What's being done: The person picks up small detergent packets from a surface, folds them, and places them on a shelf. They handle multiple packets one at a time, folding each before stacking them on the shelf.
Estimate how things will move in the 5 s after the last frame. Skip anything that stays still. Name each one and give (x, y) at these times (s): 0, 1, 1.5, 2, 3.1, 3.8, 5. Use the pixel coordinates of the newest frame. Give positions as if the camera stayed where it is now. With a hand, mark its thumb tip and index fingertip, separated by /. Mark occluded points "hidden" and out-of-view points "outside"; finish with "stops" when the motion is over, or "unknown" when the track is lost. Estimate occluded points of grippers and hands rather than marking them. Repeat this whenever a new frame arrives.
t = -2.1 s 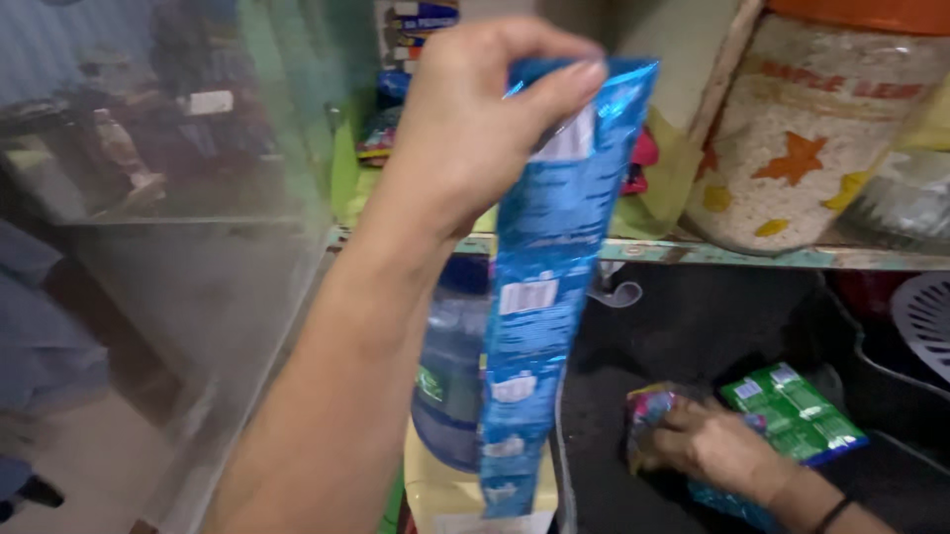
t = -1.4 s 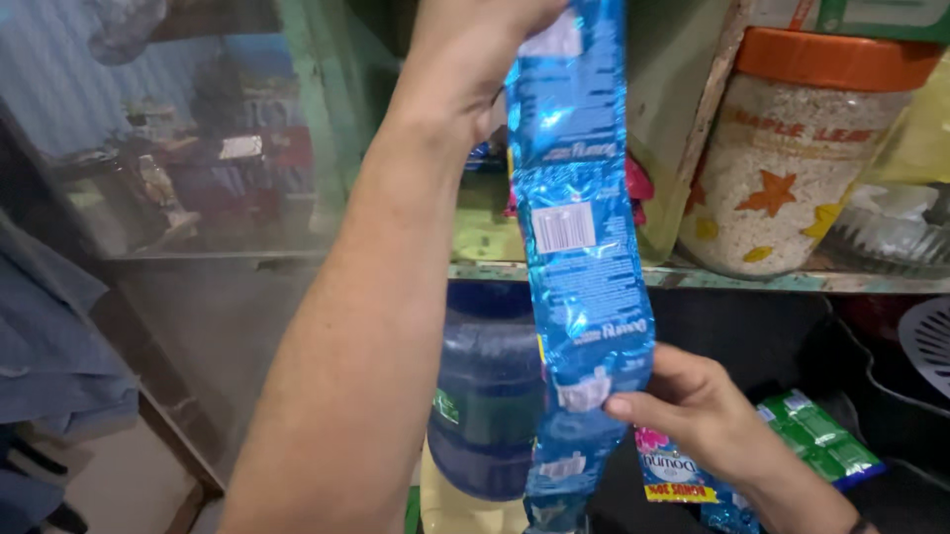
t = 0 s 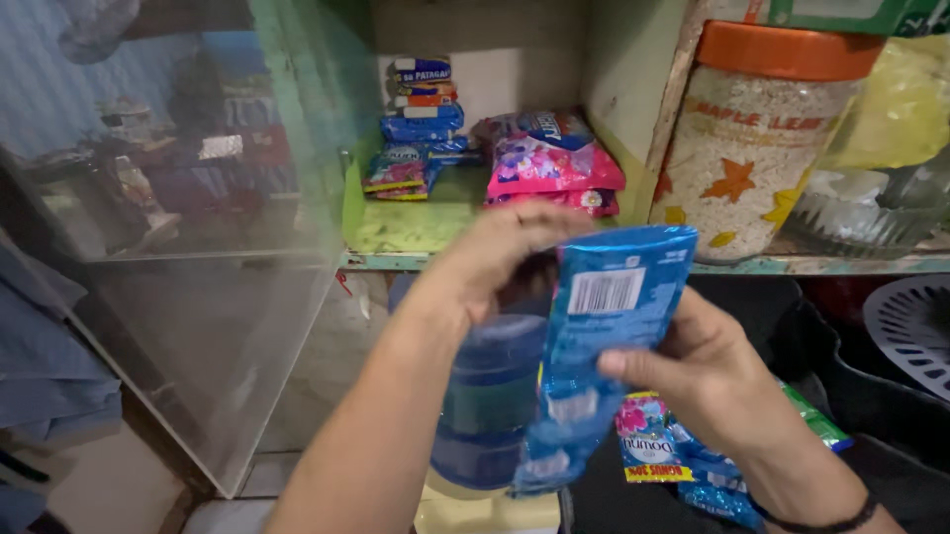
blue Downy sachet strip: (597, 349) (586, 312) (530, 397) (561, 370) (562, 413) (587, 350) (578, 182)
left hand: (563, 233)/(577, 223) (564, 405)/(576, 383) (502, 355)/(536, 367) (552, 372)/(558, 359) (509, 438)/(485, 415) (524, 298)/(545, 248) (629, 276)/(517, 167)
right hand: (611, 355)/(602, 295) (601, 256)/(622, 206) (604, 374)/(557, 350) (627, 345)/(622, 286) (572, 393)/(554, 377) (590, 355)/(603, 302) (581, 183)/(584, 160)

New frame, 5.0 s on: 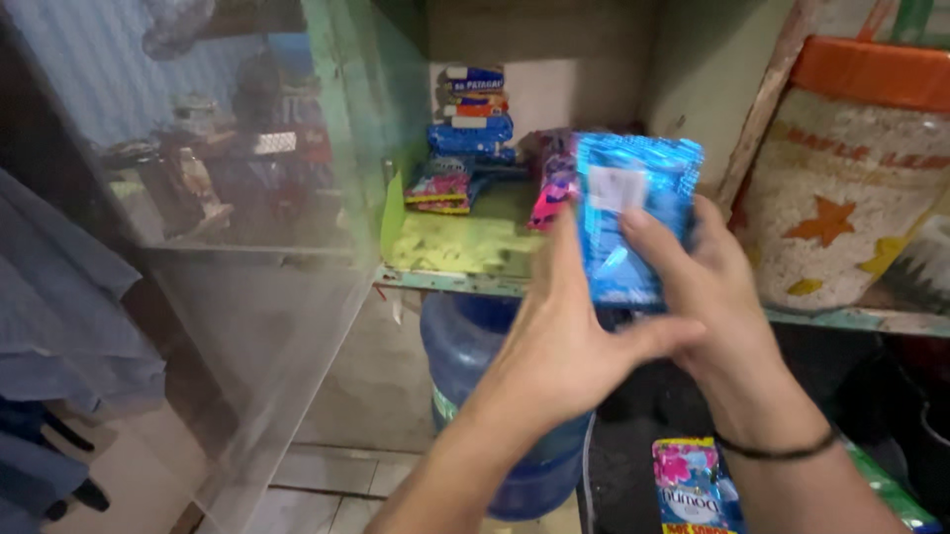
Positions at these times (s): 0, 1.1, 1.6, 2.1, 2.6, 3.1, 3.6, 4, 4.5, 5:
blue Downy sachet strip: (634, 215) (431, 174) (426, 166) (467, 179) (447, 178) (447, 171) (447, 162) (447, 154) stops
blue Downy sachet strip: (689, 484) (689, 484) (689, 484) (689, 484) (689, 484) (689, 484) (689, 484) (673, 494) (692, 447) (705, 421)
left hand: (686, 328)/(567, 194) (436, 214)/(422, 172) (486, 126)/(475, 111) (480, 160)/(478, 155) (461, 144)/(457, 140) (468, 169)/(460, 149) (534, 101)/(516, 105) (660, 444)/(682, 416) (679, 495)/(693, 388) (706, 340)/(702, 330)
right hand: (636, 216)/(641, 190) (433, 148)/(454, 161) (503, 116)/(474, 128) (504, 116)/(478, 144) (492, 90)/(437, 117) (486, 207)/(491, 167) (665, 485)/(663, 448) (695, 489)/(667, 449) (718, 423)/(703, 416) (701, 450)/(685, 422)

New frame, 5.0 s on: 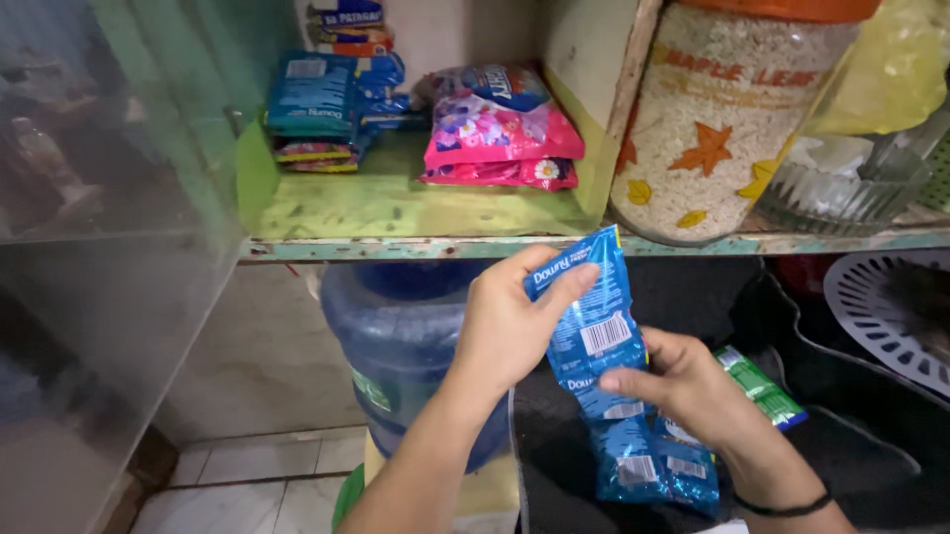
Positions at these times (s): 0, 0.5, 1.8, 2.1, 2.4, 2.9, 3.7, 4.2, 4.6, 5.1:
blue Downy sachet strip: (598, 356) (596, 382) (454, 318) (467, 342) (475, 343) (472, 317) (470, 328) (444, 356) (465, 378) (499, 366)
left hand: (591, 275)/(589, 266) (570, 310)/(564, 306) (445, 259)/(440, 247) (449, 272)/(432, 275) (434, 286)/(426, 282) (426, 289)/(417, 288) (450, 307)/(445, 290) (406, 278)/(405, 280) (436, 289)/(429, 272) (488, 341)/(454, 277)
right hand: (605, 381)/(590, 356) (612, 377)/(603, 342) (499, 222)/(489, 213) (499, 234)/(488, 228) (536, 216)/(517, 211) (517, 232)/(504, 225) (502, 203)/(499, 211) (477, 348)/(502, 238) (496, 347)/(499, 297) (515, 271)/(514, 243)

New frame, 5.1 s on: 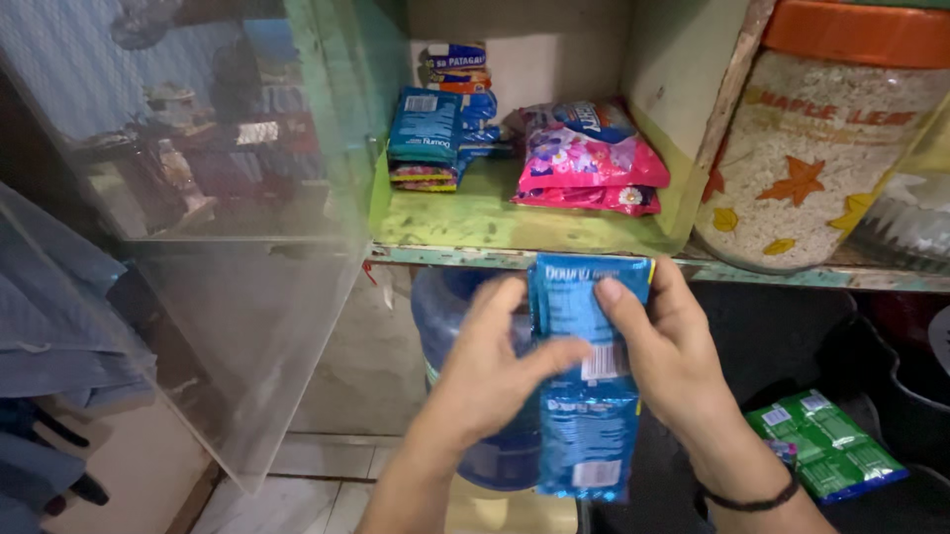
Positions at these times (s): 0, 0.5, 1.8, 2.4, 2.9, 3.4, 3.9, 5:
blue Downy sachet strip: (425, 126) (425, 126) (425, 126) (425, 126) (424, 130) (398, 135) (414, 129) (441, 164)
blue Downy sachet strip: (589, 371) (559, 346) (535, 251) (491, 122) (475, 172) (483, 154) (478, 163) (491, 163)
left hand: (581, 347)/(551, 289) (556, 319)/(540, 288) (519, 235)/(526, 227) (429, 181)/(414, 157) (437, 190)/(436, 156) (460, 146)/(440, 107) (472, 150)/(453, 119) (461, 118)/(450, 113)
right hand: (606, 287)/(605, 264) (579, 323)/(575, 287) (559, 266)/(598, 175) (496, 122)/(507, 82) (482, 152)/(487, 151) (493, 176)/(484, 172) (495, 179)/(484, 172) (500, 261)/(473, 225)

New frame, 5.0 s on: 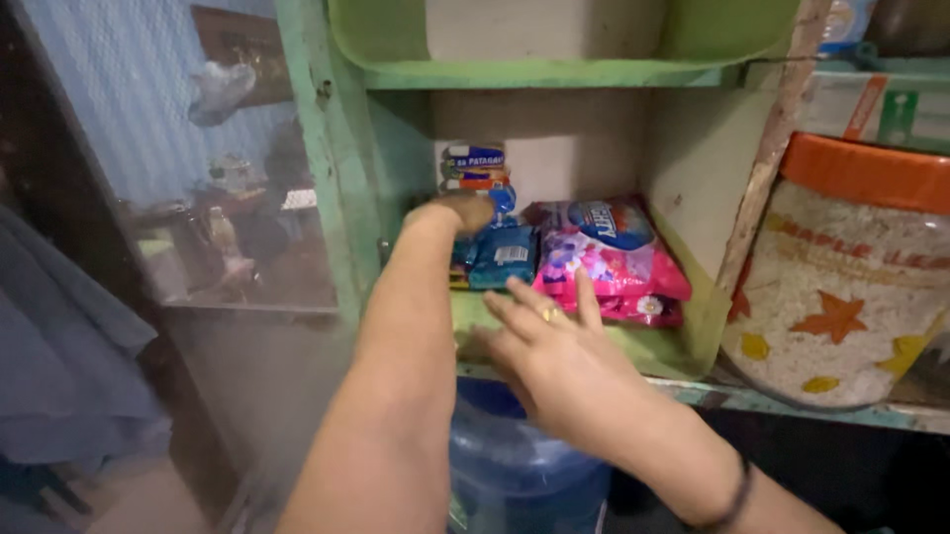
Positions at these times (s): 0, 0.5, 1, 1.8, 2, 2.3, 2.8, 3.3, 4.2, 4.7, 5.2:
blue Downy sachet strip: (462, 249) (466, 251) (447, 229) stops
blue Downy sachet strip: hidden hidden outside outside outside outside (621, 532) (650, 527) (649, 517) outside (662, 529)
right hand: (510, 374)/(483, 332) (518, 527)/(470, 486) outside outside outside/(758, 518) outside/(692, 476) (732, 480)/(681, 484) (685, 455)/(651, 439) (691, 430)/(688, 363) (677, 447)/(670, 385) (708, 389)/(705, 388)

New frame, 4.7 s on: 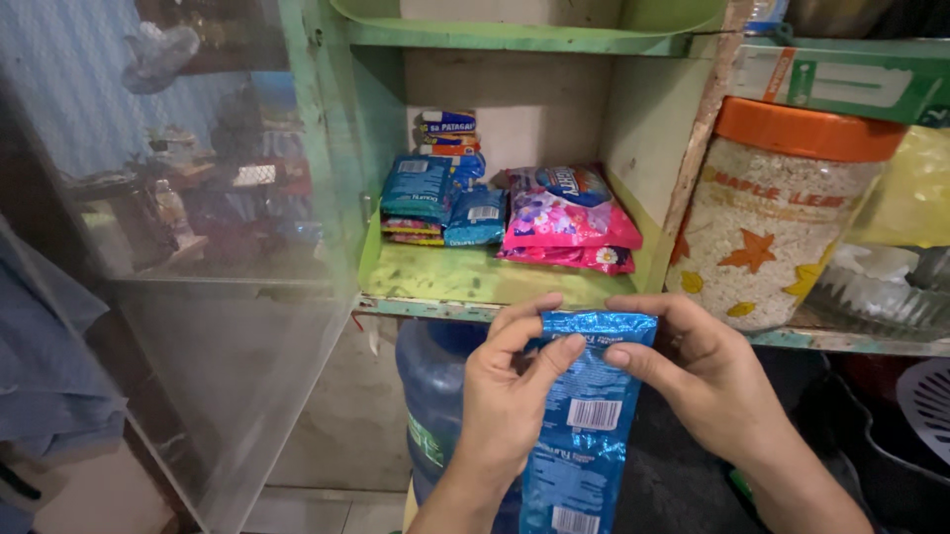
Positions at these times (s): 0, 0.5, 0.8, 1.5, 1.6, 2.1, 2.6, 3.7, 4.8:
blue Downy sachet strip: (588, 423) (604, 414) (607, 404) (591, 397) (587, 400) (554, 412) (567, 383) (542, 434) (572, 453)
left hand: (575, 345)/(576, 331) (593, 364)/(552, 309) (598, 410)/(592, 364) (582, 396)/(576, 374) (577, 390)/(572, 364) (552, 315)/(541, 296) (509, 356)/(497, 343) (516, 369)/(537, 369) (560, 424)/(575, 375)
right hand: (616, 356)/(611, 310) (639, 306)/(638, 308) (633, 268)/(628, 270) (604, 304)/(608, 251) (605, 300)/(579, 278) (621, 359)/(585, 360) (578, 328)/(560, 322) (567, 448)/(566, 380) (591, 419)/(573, 384)

